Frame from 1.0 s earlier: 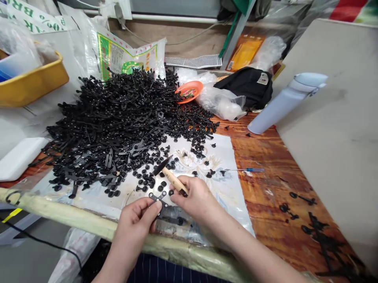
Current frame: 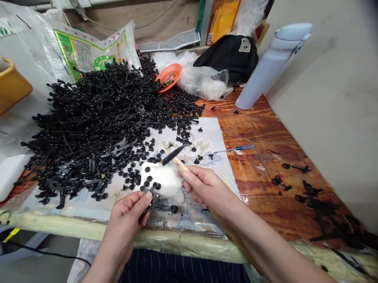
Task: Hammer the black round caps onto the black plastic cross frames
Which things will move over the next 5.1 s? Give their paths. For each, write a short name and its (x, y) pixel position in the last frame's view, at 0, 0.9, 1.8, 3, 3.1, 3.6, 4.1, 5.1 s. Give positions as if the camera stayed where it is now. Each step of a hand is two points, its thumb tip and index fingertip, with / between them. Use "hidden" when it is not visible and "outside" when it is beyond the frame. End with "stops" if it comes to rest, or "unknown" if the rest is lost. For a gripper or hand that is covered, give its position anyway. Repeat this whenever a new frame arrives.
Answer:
wooden-handled hammer: (192, 179) (192, 180) (174, 196) (168, 189) (178, 190) (174, 185) (169, 180) (177, 180)
black plastic cross frame: (152, 198) (153, 200) (150, 202) (155, 223) (150, 224) (137, 226) (131, 214) (134, 207)
left hand: (155, 193)/(148, 208) (156, 193)/(151, 206) (153, 193)/(146, 210) (153, 223)/(150, 218) (140, 232)/(140, 201) (147, 215)/(149, 225) (140, 202)/(140, 206) (145, 197)/(142, 198)
right hand: (184, 172)/(184, 185) (183, 171)/(187, 188) (180, 199)/(165, 181) (149, 206)/(154, 202) (149, 198)/(157, 194) (155, 192)/(155, 188) (161, 184)/(158, 186) (167, 185)/(171, 186)

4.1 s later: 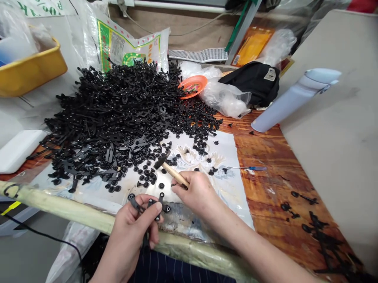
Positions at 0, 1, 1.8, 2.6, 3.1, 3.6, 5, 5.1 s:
wooden-handled hammer: (185, 184) (197, 186) (180, 188) (172, 189) (167, 189) (194, 186) (203, 190) (204, 190)
black plastic cross frame: (151, 211) (155, 205) (151, 210) (145, 208) (150, 204) (154, 201) (165, 193) (165, 193)
left hand: (163, 201)/(159, 205) (167, 196)/(161, 197) (160, 203)/(157, 204) (155, 200)/(152, 202) unknown
right hand: (177, 187)/(174, 189) (186, 189)/(191, 191) (177, 189)/(177, 194) unknown

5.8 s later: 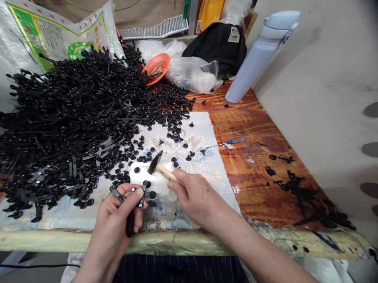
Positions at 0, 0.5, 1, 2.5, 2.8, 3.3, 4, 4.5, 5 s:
wooden-handled hammer: (178, 182) (178, 182) (178, 181) (182, 181) (169, 174) (154, 175) stops
right hand: (173, 183)/(174, 191) (173, 183)/(173, 188) (174, 183)/(172, 186) (178, 186)/(181, 194) (163, 190)/(157, 186) (151, 191)/(147, 185) stops

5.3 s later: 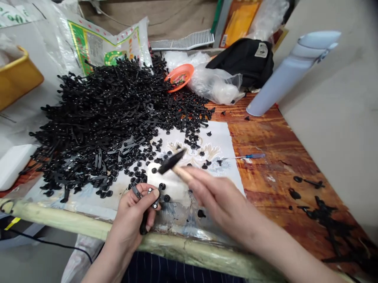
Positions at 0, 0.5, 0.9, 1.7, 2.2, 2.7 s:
wooden-handled hammer: (194, 182) (197, 192) (182, 198) (196, 190) (194, 202) (191, 206)
black plastic cross frame: (149, 199) (147, 199) (146, 201) (144, 203) (158, 216) (153, 204)
left hand: (161, 188)/(157, 194) (158, 187)/(155, 193) (158, 188)/(155, 194) (157, 190)/(153, 195) (161, 228)/(155, 206) (151, 216)/(154, 206)
right hand: (187, 183)/(175, 176) (190, 193)/(174, 177) (188, 199)/(173, 185) (189, 189)/(180, 185) (168, 206)/(175, 198) (168, 203)/(175, 195)

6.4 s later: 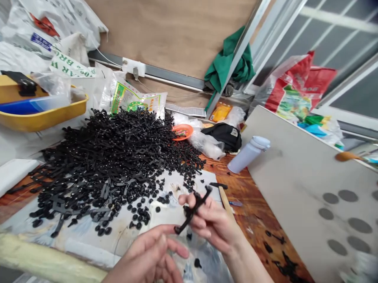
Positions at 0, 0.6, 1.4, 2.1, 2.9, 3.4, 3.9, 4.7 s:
black plastic cross frame: (193, 211) (179, 255) outside (143, 273) (138, 265) (136, 260) (138, 259) (140, 260)
black round cap: hidden hidden hidden hidden hidden (189, 213) (172, 222) (172, 222)
right hand: (195, 203)/(188, 203) (201, 276)/(190, 269) outside (200, 223)/(196, 225) (161, 222)/(156, 219) (191, 205)/(189, 211) (198, 210)/(193, 211) (179, 230)/(176, 229)

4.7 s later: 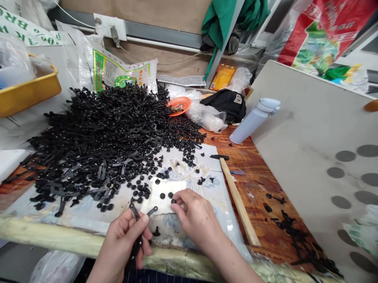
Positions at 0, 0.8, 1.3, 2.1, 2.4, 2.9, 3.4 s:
wooden-handled hammer: (237, 197) (250, 193) (241, 216) (236, 221) (225, 222) (208, 212) (213, 213)
black plastic cross frame: (139, 231) (153, 232) (164, 227) (166, 226) (165, 227) (164, 229) (163, 230)
left hand: (150, 214)/(146, 232) (165, 209)/(162, 231) (176, 204)/(171, 223) (177, 205)/(172, 223) (175, 204)/(172, 226) stops
right hand: (178, 201)/(175, 201) (237, 178)/(231, 181) (238, 209)/(221, 210) (235, 225)/(225, 230) (225, 227)/(210, 211) (214, 219)/(198, 196) (214, 220)/(198, 197)

